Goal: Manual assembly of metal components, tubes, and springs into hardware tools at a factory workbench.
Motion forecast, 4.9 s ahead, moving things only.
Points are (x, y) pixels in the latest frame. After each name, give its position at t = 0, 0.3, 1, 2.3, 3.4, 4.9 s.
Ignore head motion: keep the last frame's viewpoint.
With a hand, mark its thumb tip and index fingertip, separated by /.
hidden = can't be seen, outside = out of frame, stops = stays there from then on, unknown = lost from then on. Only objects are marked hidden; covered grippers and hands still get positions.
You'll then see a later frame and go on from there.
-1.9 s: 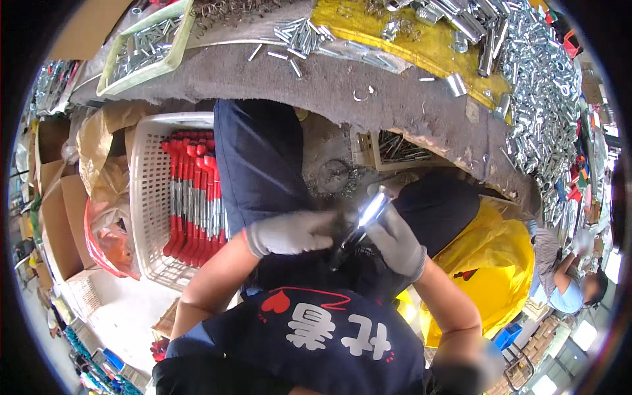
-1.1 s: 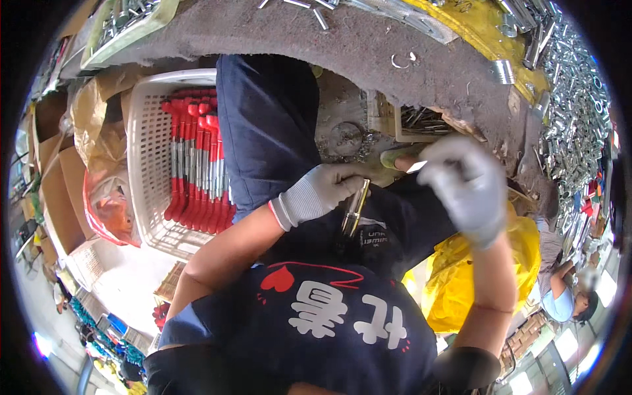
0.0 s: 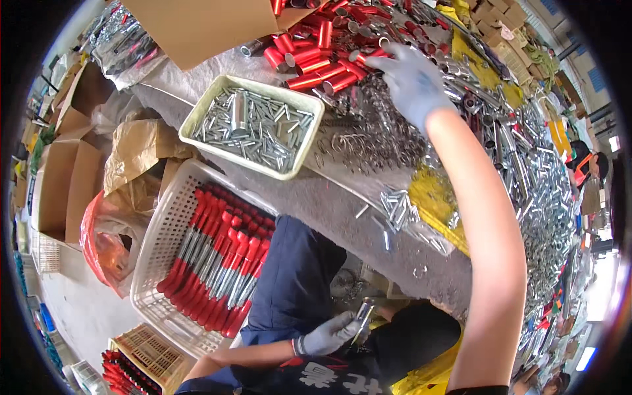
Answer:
chrome tube assembly: (361, 320) (364, 321) (381, 356) (370, 357) (386, 371) (322, 369)
red metal sleeve: (373, 57) (382, 53) (410, 365) (384, 358) (384, 378) (344, 375)
coil spring with rod: hidden hidden hidden (428, 370) (411, 394) hidden
left hand: (357, 325)/(366, 323) (358, 326)/(365, 325) (379, 368)/(394, 342) (380, 371)/(383, 356) (379, 380)/(395, 372) (329, 392)/(323, 377)
right hand: (390, 75)/(376, 63) (379, 56)/(379, 47) (404, 371)/(417, 357) (433, 371)/(437, 367) outside (404, 384)/(395, 387)

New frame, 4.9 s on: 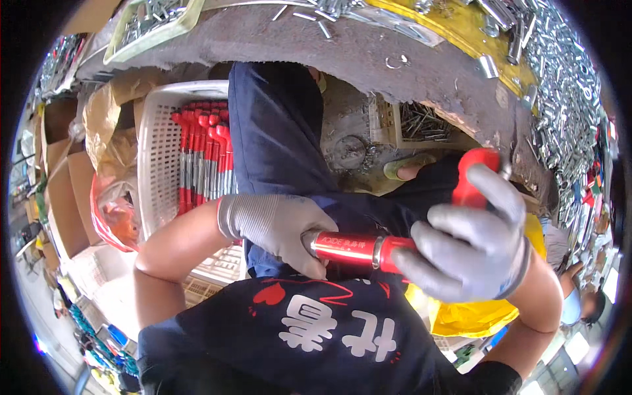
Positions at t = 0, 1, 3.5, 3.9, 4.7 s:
chrome tube assembly: (310, 242) (226, 131) (339, 210) (376, 80) (459, 175)
red metal sleeve: (346, 249) (361, 188) (372, 220) (464, 167) hidden
red plastic pistol-grip handle: (464, 197) (416, 222) (425, 239) (503, 212) (329, 160)
left hand: (325, 276)/(318, 256) (314, 160)/(317, 150) (346, 204)/(353, 188) (399, 25)/outside (453, 195)/(445, 168)
right hand: (427, 253)/(409, 256) (407, 221)/(402, 204) (420, 229)/(420, 197) (496, 235)/(486, 170) (509, 171)/(501, 152)

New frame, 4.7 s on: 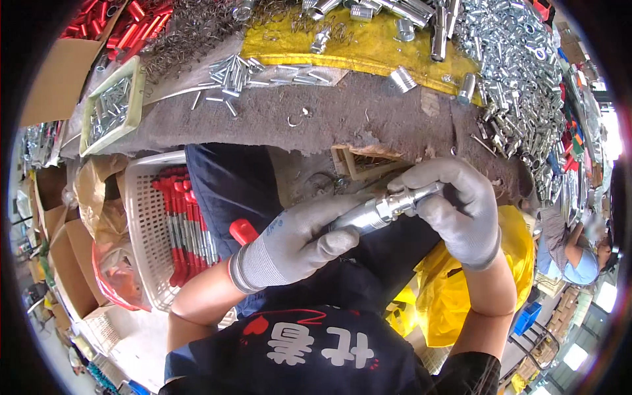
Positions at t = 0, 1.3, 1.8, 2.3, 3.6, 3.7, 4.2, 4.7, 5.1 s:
chrome tube assembly: (367, 215) (305, 270) (309, 263) (293, 268) (322, 260) (296, 237) (286, 189) hidden hidden
red metal sleeve: hidden hidden hidden hidden (231, 272) (218, 269) (330, 209) (356, 224) hidden
red plastic pistol-grip handle: (244, 233) (184, 276) (190, 267) (183, 279) (195, 265) (186, 269) (372, 245) (373, 236) (335, 208)
threaded metal cap: (402, 79) (328, 266) (331, 260) (311, 262) (337, 255) (327, 222) hidden hidden hidden
left hand: (359, 238)/(366, 206) (302, 282)/(317, 247) (299, 276)/(310, 247) (278, 277)/(289, 250) (316, 270)/(318, 240) (300, 248)/(295, 210) (265, 157)/(276, 158) (339, 195)/(349, 195) (321, 178)/(333, 182)
right hand: (420, 197)/(413, 177) (343, 274)/(339, 243) (333, 275)/(327, 247) (313, 267)/(312, 245) (335, 243)/(339, 242) (330, 239)/(313, 232) (368, 233)/(357, 235) (358, 242)/(366, 225) (327, 217)/(336, 192)

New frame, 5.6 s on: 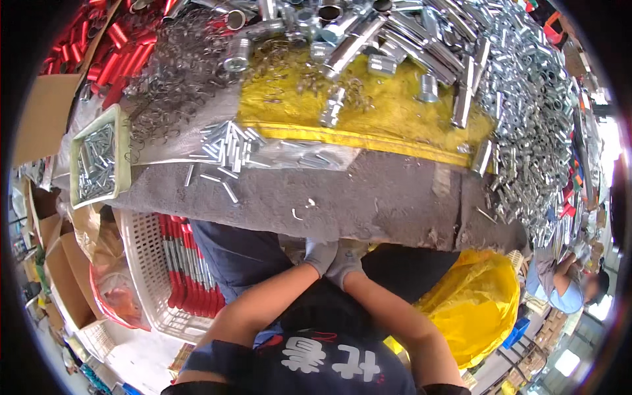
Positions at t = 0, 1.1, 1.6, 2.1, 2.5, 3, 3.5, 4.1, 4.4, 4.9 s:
chrome tube assembly: hidden (168, 253) (173, 254) (150, 268) (150, 268) (150, 268) (150, 268) hidden hidden hidden
red plastic pistol-grip handle: hidden (169, 290) (173, 286) (144, 314) (144, 314) (144, 314) hidden hidden hidden hidden
metal valve rod: hidden hidden hidden hidden hidden hidden hidden (467, 143) (461, 143) (381, 300)
chrome barrel tube: hidden hidden hidden hidden hidden hidden hidden (337, 12) (314, 6) (327, 302)
left hand: (332, 241)/(330, 236) (176, 223)/(172, 220) (177, 219)/(170, 217) (214, 111)/(166, 60) (237, 139)/(219, 100) (251, 158)/(232, 118) (239, 182)/(194, 144) (335, 25)/(333, 1) (326, 22)/(303, 5) (321, 315)/(325, 290)
right hand: (319, 263)/(324, 251) (381, 197)/(391, 166) (372, 206)/(373, 178) (209, 38)/(210, 11) (249, 80)/(250, 45) (218, 68)/(243, 39) outside (498, 201)/(482, 187) (479, 190)/(479, 180) (424, 304)/(424, 308)

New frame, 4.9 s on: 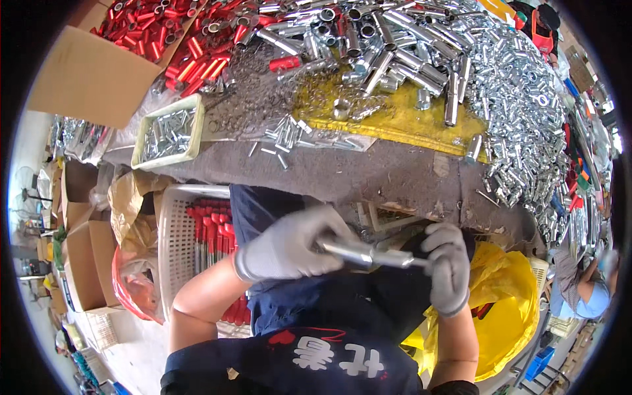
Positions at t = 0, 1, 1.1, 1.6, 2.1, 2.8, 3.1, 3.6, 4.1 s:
metal valve rod: (393, 259) (297, 234) (300, 230) (360, 257) (361, 307) (334, 308) hidden hidden hidden
chrome barrel tube: (346, 250) (297, 235) (300, 231) (307, 228) (368, 274) (338, 279) (348, 286) (352, 301) (341, 297)
slotted chrome tube: (451, 100) (451, 100) (451, 100) (451, 100) (451, 100) (471, 169) (372, 237) (362, 256) (343, 248)
threaded metal cap: (424, 99) (413, 110) (412, 112) (411, 104) (411, 104) hidden hidden hidden hidden
left hand: (340, 263)/(344, 240) (324, 239)/(314, 237) (321, 235)/(316, 235) (259, 186)/(284, 201) (363, 294)/(362, 285) (339, 290)/(349, 285) (348, 298)/(358, 289) (346, 311)/(357, 303) (336, 305)/(348, 299)
right hand: (432, 262)/(432, 265) (400, 116)/(404, 103) (408, 111)/(417, 99) (377, 269)/(372, 267) (355, 231)/(375, 227) (493, 164)/(471, 142) (381, 232)/(373, 218) (368, 253)/(363, 241) (346, 241)/(344, 232)

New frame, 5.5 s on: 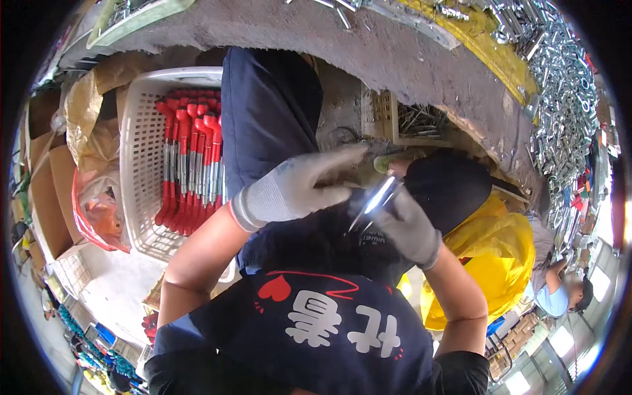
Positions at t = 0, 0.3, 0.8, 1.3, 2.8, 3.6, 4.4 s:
chrome barrel tube: (355, 225) (346, 229) (346, 235) hidden (344, 218) (380, 165) (388, 178)
slotted chrome tube: (378, 197) (351, 194) (352, 209) (353, 224) (350, 167) (413, 136) (404, 143)
red metal sleeve: hidden hidden hidden hidden hidden (497, 183) (419, 106)
left hand: (353, 192)/(361, 147) (357, 179)/(363, 173) (355, 193)/(363, 186) (355, 192)/(367, 184) (347, 185)/(360, 184) (410, 162)/(392, 144) (425, 156)/(415, 129)
right hand: (371, 210)/(365, 192) (392, 121)/(400, 124) (403, 118)/(393, 106) (359, 212)/(365, 208) outside (470, 193)/(491, 158) (508, 48)/(520, 52)

